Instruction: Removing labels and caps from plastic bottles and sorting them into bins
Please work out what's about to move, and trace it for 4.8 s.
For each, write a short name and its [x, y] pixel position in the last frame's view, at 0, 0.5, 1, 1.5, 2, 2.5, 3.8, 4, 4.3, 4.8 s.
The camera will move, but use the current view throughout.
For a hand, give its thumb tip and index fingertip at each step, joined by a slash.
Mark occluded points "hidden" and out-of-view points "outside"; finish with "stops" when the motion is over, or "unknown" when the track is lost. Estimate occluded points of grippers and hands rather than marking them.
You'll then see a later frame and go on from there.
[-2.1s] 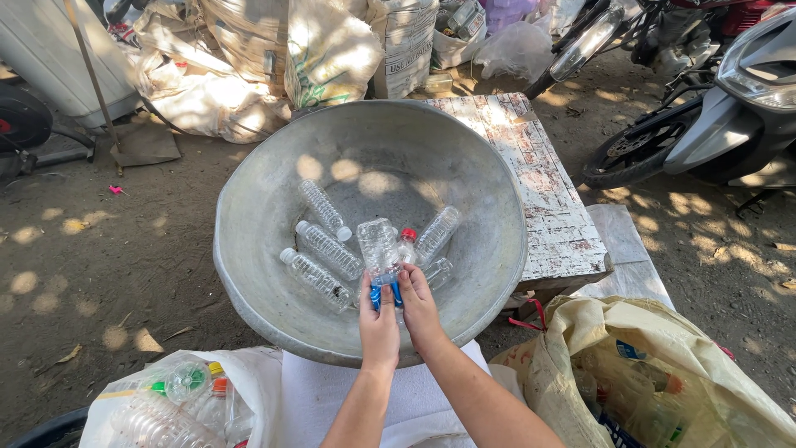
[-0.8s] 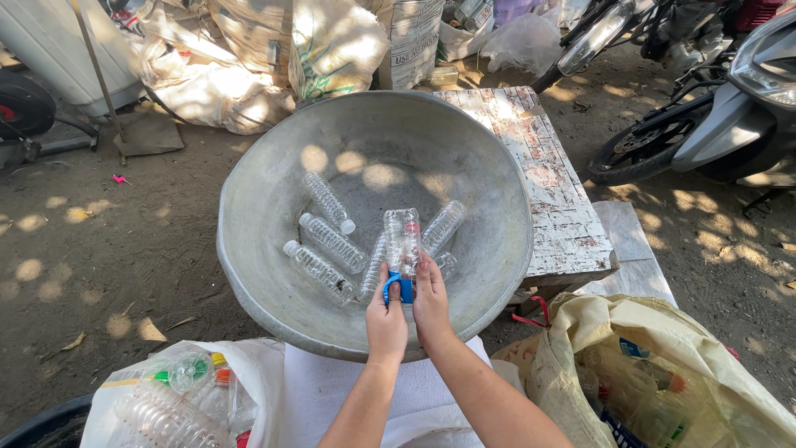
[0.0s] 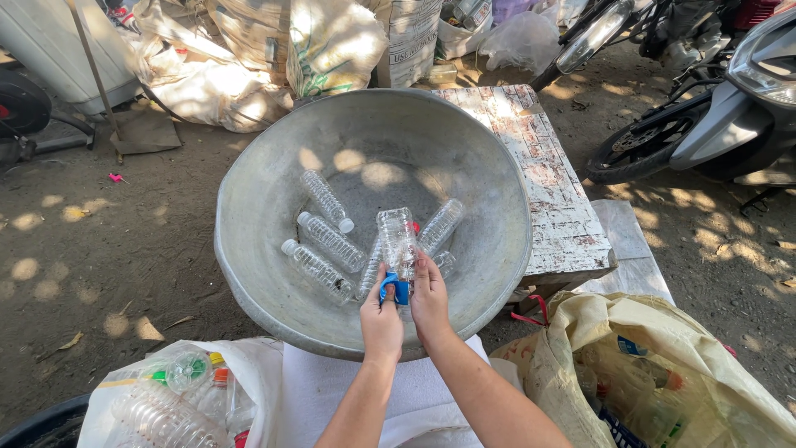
left hand: [390, 286]/[381, 265] [390, 287]/[382, 265] [386, 286]/[381, 267] [395, 283]/[377, 263] [417, 284]/[375, 262] [386, 279]/[376, 261] [381, 284]/[377, 265] stops
right hand: [422, 266]/[412, 252] [422, 265]/[414, 250] [423, 264]/[414, 250] [422, 265]/[411, 254] [413, 263]/[404, 254] [417, 258]/[397, 260] [420, 255]/[398, 271] stops

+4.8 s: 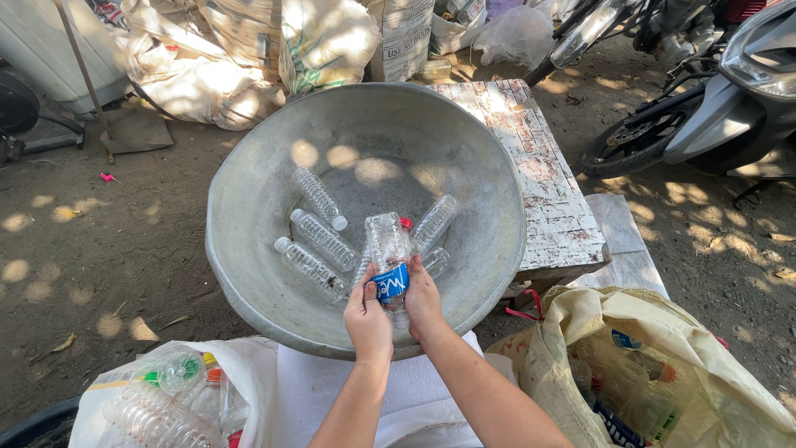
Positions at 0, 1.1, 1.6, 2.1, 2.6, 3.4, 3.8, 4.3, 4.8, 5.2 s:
left hand: [376, 283]/[375, 266] [374, 284]/[374, 267] [369, 284]/[371, 267] [369, 282]/[370, 263] [402, 285]/[375, 258] [387, 287]/[381, 268] [385, 285]/[379, 264] stops

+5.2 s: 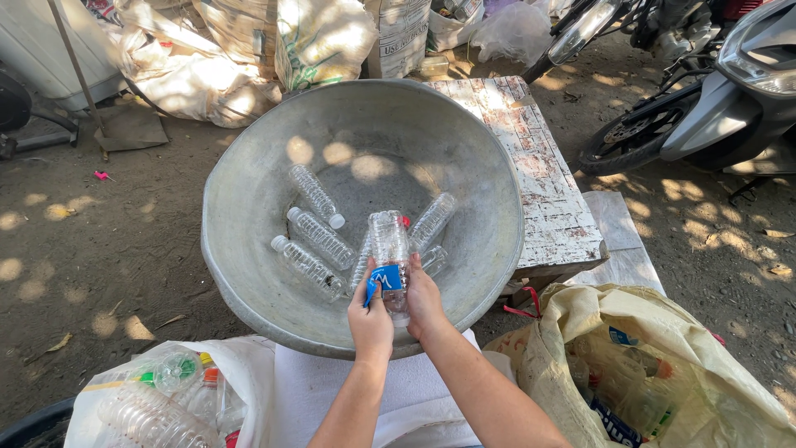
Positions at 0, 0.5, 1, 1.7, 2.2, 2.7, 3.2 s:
clear plastic bottle: [391, 260] [390, 261] [391, 262] [381, 248] [382, 277] stops
blue bottle label: [383, 281] [379, 282] [370, 283] [374, 279] [364, 285] [210, 355] outside
left hand: [378, 283]/[373, 262] [375, 281]/[372, 263] [372, 281]/[372, 263] [371, 282]/[366, 261] [370, 282]/[368, 264] [217, 340]/[210, 306] outside
right hand: [422, 253]/[400, 271] [425, 254]/[402, 273] [422, 254]/[397, 267] [383, 278]/[400, 240] [383, 272]/[380, 252] [252, 329]/[254, 312] outside

